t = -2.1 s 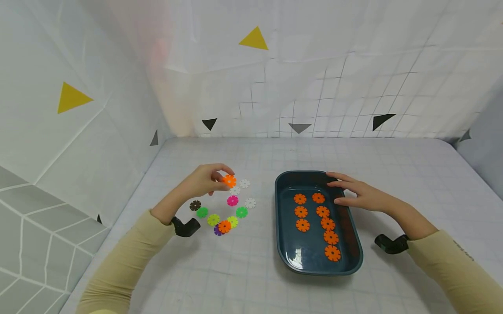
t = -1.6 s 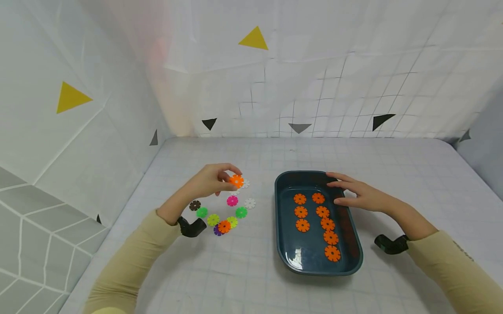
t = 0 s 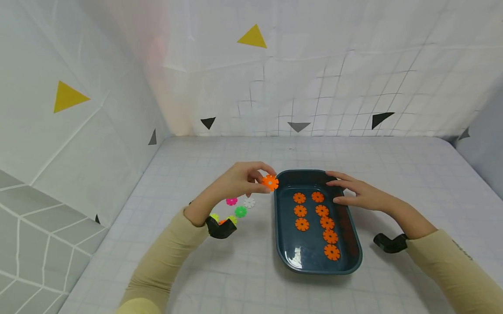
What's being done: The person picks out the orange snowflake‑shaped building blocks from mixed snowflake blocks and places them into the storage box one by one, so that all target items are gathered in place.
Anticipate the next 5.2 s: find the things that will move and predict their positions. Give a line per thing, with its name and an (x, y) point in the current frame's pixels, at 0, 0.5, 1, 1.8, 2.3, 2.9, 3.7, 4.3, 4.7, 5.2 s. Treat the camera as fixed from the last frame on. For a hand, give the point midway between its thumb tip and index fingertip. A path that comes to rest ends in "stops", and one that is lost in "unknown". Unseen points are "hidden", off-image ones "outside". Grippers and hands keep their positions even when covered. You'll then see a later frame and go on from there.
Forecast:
orange snowflake block: (270, 183) (285, 186) (301, 194) (319, 213) (316, 221) (312, 224) (304, 235) stops
left hand: (278, 184) (293, 187) (310, 194) (326, 215) (325, 222) (320, 225) (311, 236) (310, 234) (312, 234) (317, 225)

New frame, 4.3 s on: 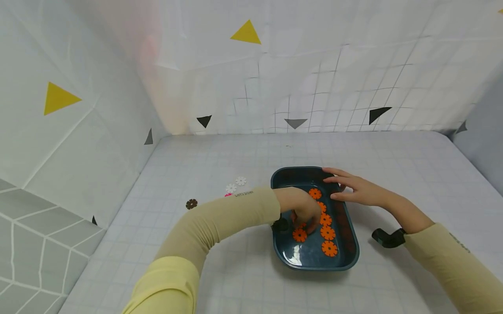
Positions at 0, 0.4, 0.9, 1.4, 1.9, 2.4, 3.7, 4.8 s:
left hand: (307, 232) (309, 231) (314, 222) (295, 198) (264, 181) (237, 184) (226, 222) (226, 227)

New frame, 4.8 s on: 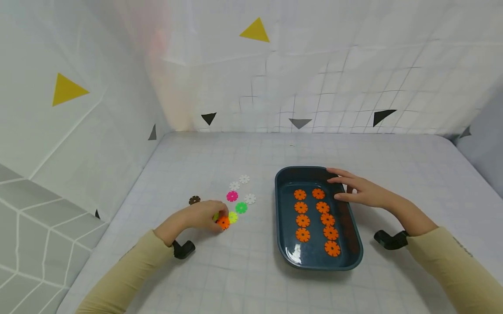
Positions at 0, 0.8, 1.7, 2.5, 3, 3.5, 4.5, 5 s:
orange snowflake block: (223, 222) (226, 214) (237, 207) (265, 204) (285, 207) (305, 212) (319, 219) (315, 231)
left hand: (230, 225) (232, 217) (242, 210) (271, 207) (290, 209) (312, 214) (327, 222) (322, 231)

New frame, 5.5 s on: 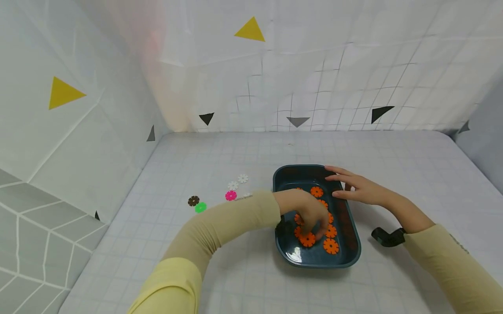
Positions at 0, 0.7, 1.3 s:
orange snowflake block: (307, 239) (304, 248) (303, 250)

